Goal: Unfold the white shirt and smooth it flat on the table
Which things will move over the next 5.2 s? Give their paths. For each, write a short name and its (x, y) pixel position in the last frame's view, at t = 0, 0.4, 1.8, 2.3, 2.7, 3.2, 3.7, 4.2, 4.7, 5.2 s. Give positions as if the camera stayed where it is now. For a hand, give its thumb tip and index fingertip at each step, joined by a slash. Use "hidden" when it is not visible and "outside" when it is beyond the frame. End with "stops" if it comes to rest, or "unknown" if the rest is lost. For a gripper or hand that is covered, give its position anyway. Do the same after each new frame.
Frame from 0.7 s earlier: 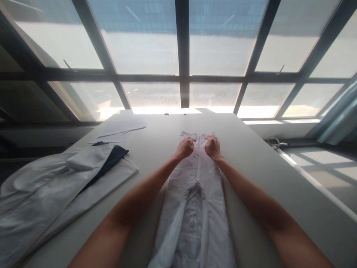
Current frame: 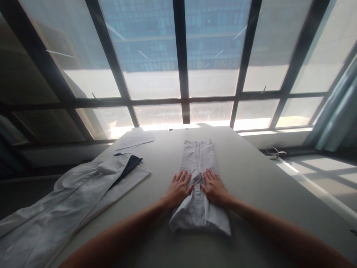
white button-up shirt: (198, 177) (199, 165) (208, 168) (206, 168) (201, 169) (201, 169) (201, 174) (205, 188) (204, 192) (204, 192)
left hand: (192, 186)/(192, 175) (199, 167)/(195, 165) (198, 169)/(202, 165) (194, 162)/(194, 158) (174, 161)/(172, 161) (188, 166)/(191, 160) (182, 173)/(181, 165) (191, 175)/(186, 167) (184, 152)/(181, 150) (184, 154)/(182, 145)
right hand: (201, 185)/(203, 173) (201, 167)/(202, 160) unknown

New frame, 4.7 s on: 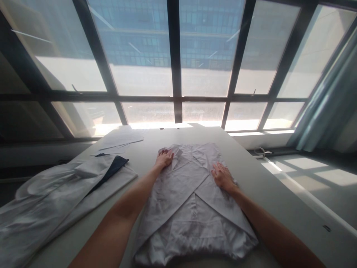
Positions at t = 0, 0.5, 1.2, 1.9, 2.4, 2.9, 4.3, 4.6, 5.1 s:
white button-up shirt: (194, 194) (194, 194) (194, 193) (196, 191) (195, 190) (194, 183) stops
left hand: (174, 153)/(172, 150) (175, 155)/(173, 145) (180, 171)/(181, 164) unknown
right hand: (213, 171)/(214, 164) (213, 171)/(214, 164) (208, 164)/(207, 158) (214, 146)/(217, 143) (207, 179)/(210, 169) (209, 175)/(211, 166) (122, 216)/(118, 213) (170, 169)/(166, 169) (174, 171)/(178, 165)

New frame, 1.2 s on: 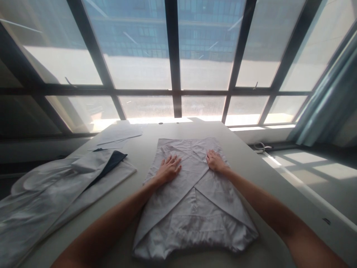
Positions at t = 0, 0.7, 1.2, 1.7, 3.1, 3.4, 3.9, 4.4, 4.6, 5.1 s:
white button-up shirt: (194, 188) (196, 185) (195, 184) (194, 178) (195, 178) (196, 174) (194, 176) (197, 176) (196, 176) (195, 178)
right hand: (208, 159)/(207, 153) (214, 141)/(217, 138) (207, 174)/(210, 163) (209, 170)/(211, 160) (120, 212)/(116, 209) (169, 164)/(165, 164) (174, 166)/(177, 160) unknown

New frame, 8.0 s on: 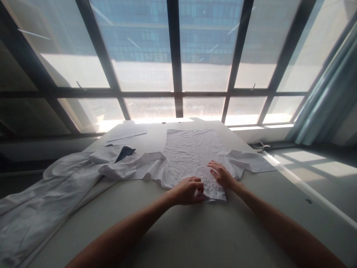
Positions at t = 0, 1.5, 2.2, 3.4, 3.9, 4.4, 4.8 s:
left hand: (205, 200)/(203, 194) (206, 196)/(210, 180) (217, 228)/(227, 205) (198, 175)/(199, 168) (199, 177)/(201, 169) unknown
right hand: (210, 170)/(205, 166) (219, 157)/(220, 151) (204, 165)/(202, 158) (209, 158)/(209, 153) (205, 165)/(205, 158) stops

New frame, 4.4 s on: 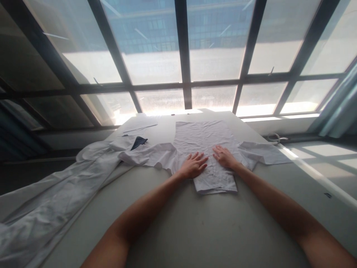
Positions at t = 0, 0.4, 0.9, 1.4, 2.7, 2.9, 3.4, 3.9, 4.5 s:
right hand: (214, 155)/(213, 149) (213, 155)/(212, 149) (213, 154)/(212, 149) (209, 156)/(208, 150) (211, 163)/(208, 155) (210, 163)/(208, 155) (211, 162)/(207, 153) (224, 150)/(224, 144) (222, 151)/(222, 146)

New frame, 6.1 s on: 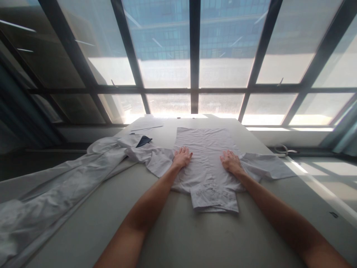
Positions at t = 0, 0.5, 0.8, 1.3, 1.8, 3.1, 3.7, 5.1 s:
left hand: (192, 153)/(188, 149) (205, 160)/(203, 152) (209, 165)/(208, 157) (210, 169)/(210, 160) (210, 169)/(209, 160) (189, 147)/(184, 143) (210, 161)/(207, 153) (210, 163)/(207, 154)

